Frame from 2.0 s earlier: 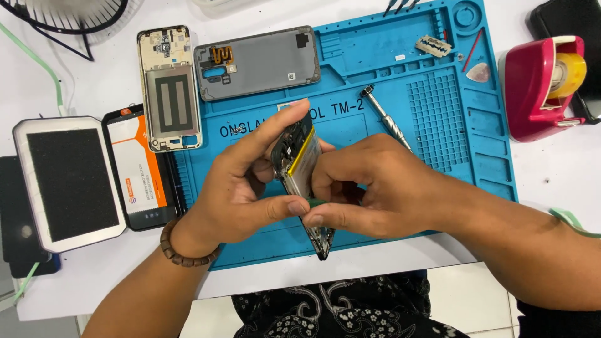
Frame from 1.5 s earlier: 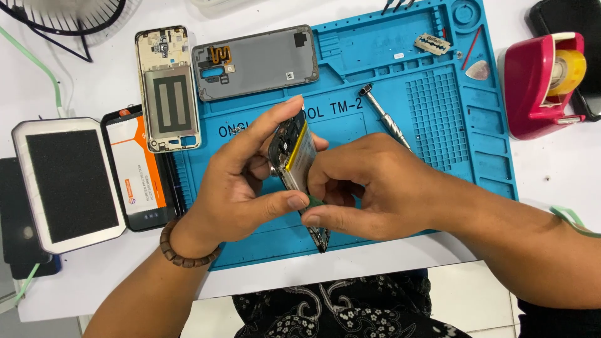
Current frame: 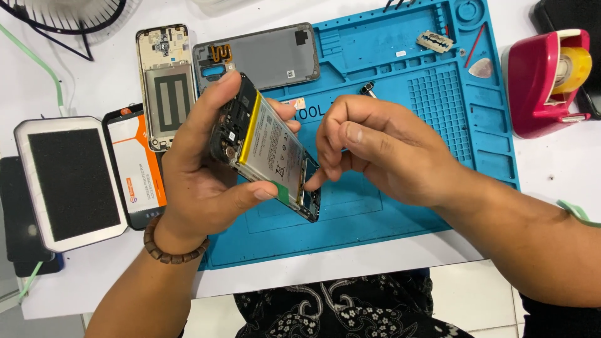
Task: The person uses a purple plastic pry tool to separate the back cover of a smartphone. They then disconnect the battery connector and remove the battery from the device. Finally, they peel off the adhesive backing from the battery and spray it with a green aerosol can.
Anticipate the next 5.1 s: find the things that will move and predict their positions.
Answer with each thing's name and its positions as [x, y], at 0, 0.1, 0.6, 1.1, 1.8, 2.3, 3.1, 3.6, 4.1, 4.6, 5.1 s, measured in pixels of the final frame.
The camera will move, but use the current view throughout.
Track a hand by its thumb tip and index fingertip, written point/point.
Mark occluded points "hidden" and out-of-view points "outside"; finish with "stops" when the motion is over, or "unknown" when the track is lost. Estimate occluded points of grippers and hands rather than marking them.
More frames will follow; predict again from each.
opened smartphone body: [267, 148] [270, 150] [278, 155] [282, 157] [300, 178] [305, 186] [312, 205] [309, 277] [304, 285] [302, 291] [299, 293]
silver phone battery with yellow edges: [274, 150] [277, 153] [284, 158] [290, 159] [305, 174] [310, 179] [313, 191] [314, 263] [307, 273] [307, 280] [307, 286]
left hand: [268, 190]/[234, 83] [274, 199]/[242, 87] [286, 204]/[257, 98] [298, 207]/[266, 107] [310, 218]/[299, 119] [314, 221]/[311, 126] [321, 223]/[315, 131] [316, 280]/[315, 214] [308, 287]/[311, 221] [306, 295]/[309, 227] [302, 296]/[307, 229]
right hand: [341, 131]/[337, 154] [333, 142]/[330, 166] [322, 192]/[339, 173] [315, 173]/[322, 161] [308, 226]/[351, 209] [308, 239]/[356, 221] [308, 247]/[350, 229] [306, 309]/[325, 319] [297, 305]/[328, 326] [303, 307]/[331, 328] [306, 311]/[336, 331]

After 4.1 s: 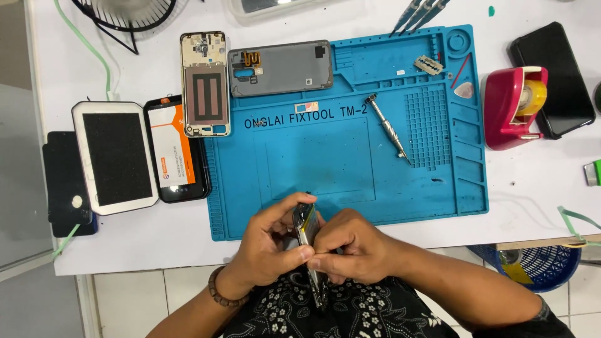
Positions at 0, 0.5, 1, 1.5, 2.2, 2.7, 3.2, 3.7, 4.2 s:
opened smartphone body: [309, 249] [308, 253] [305, 254] [305, 256] [306, 258] [294, 240] [281, 213] [280, 207] [277, 197]
silver phone battery with yellow edges: [313, 239] [312, 245] [312, 250] [314, 251] [323, 254] [332, 222] [322, 190] [303, 227] [311, 224]
left hand: [313, 250]/[317, 201] [312, 255]/[316, 205] [308, 256]/[314, 206] [308, 257]/[314, 208] [305, 259]/[312, 206] [276, 230]/[281, 174] [291, 203]/[283, 171] [194, 249]/[284, 197] [299, 238]/[261, 151]
right hand: [304, 262]/[327, 280] [309, 263]/[328, 282] [311, 266]/[332, 284] [314, 268]/[334, 285] [324, 267]/[345, 282] [345, 233]/[372, 232] [332, 201]/[336, 166] [338, 230]/[326, 217] [337, 217]/[326, 217]

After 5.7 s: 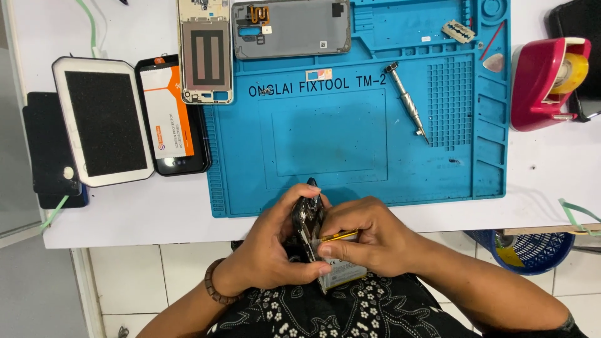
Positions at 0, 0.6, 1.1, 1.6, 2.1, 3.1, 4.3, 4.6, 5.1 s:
opened smartphone body: [308, 230] [306, 228] [303, 233] [303, 231] [305, 233] [270, 202] [268, 131] stops
silver phone battery with yellow edges: [341, 261] [349, 259] [357, 249] [370, 244] [381, 244] [451, 201] [358, 167] [357, 167] [362, 169]
left hand: [328, 268]/[321, 192] [324, 265]/[307, 181] [321, 266]/[314, 188] [321, 262]/[310, 193] [321, 264]/[310, 196] [285, 210]/[246, 131] [325, 189]/[321, 146] [349, 204]/[350, 188] [346, 183]/[367, 161]
right hand: [319, 249]/[322, 254] [336, 246]/[333, 248] [334, 244]/[338, 242] [349, 239]/[354, 236] [362, 238]/[368, 236] [456, 181]/[461, 175] [371, 193]/[372, 196] [371, 194]/[378, 196] [370, 198]/[375, 170]

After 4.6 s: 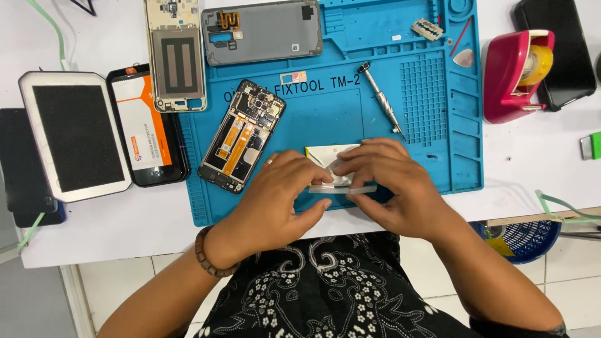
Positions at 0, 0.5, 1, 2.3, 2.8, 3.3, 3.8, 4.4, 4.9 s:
silver phone battery with yellow edges: [333, 165] [338, 167] [334, 165] [330, 180] [330, 187] [326, 192] [325, 192] [330, 196] [329, 197]
left hand: [328, 203]/[328, 187] [323, 182]/[341, 160] [324, 161]/[324, 130] [311, 187]/[308, 188] [313, 196]/[316, 198] [312, 218]/[316, 215] [311, 217]/[315, 213] [320, 220]/[319, 220] [323, 222]/[321, 222]
right hand: [349, 192]/[355, 193] [349, 195]/[352, 168] [351, 152]/[342, 128] [346, 181]/[353, 183] [350, 190]/[350, 196] [349, 206]/[332, 195] [343, 214]/[335, 208] [355, 193]/[330, 181] [343, 217]/[323, 188]

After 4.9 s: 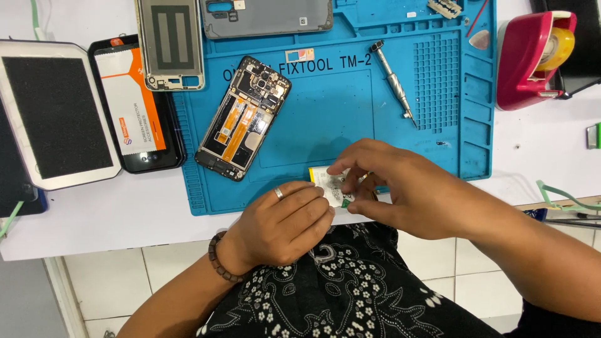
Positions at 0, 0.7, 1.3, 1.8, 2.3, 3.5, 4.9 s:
silver phone battery with yellow edges: [338, 186] [334, 184] [337, 184] [337, 180] [338, 179] [344, 171] [346, 159]
left hand: [333, 212]/[330, 212] [327, 206]/[328, 206] [329, 207]/[328, 207] [320, 206]/[327, 199] [322, 204]/[328, 199] [331, 176]/[335, 168] [341, 161]/[345, 155]
right hand: [352, 206]/[332, 177] [344, 190]/[334, 185] [341, 185]/[338, 178] [354, 220]/[341, 193] [356, 194]/[341, 183] [365, 171]/[359, 177] [351, 154]/[351, 154]

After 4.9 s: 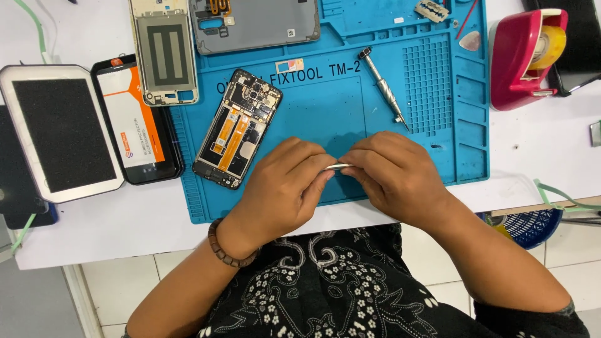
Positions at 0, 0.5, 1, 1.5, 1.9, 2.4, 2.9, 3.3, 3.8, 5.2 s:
silver phone battery with yellow edges: [338, 167] [338, 167] [350, 178] [329, 180] [325, 182] [323, 181] [326, 183] [326, 183] [326, 180] [230, 253]
pink tape dispenser: [527, 59] [527, 59] [527, 59] [527, 59] [527, 59] [527, 59] [516, 33] outside stops
black smartphone: [575, 41] [575, 41] [575, 41] [575, 41] [575, 41] [575, 41] [575, 41] [582, 6] [564, 12] [564, 12]
left hand: [332, 170]/[336, 163] [333, 168]/[337, 166] [337, 179]/[348, 181] [313, 178]/[322, 171] [310, 183]/[318, 170] [307, 183]/[315, 170] [312, 187]/[320, 174] [312, 186]/[319, 172] [311, 184]/[318, 171] [215, 252]/[219, 238]
right hand: [344, 162]/[343, 162] [344, 163]/[344, 163] [386, 185]/[379, 140] outside outside outside [497, 79]/[539, 62] [535, 41]/[558, 27] [557, 78]/[568, 78] [426, 193]/[469, 135]

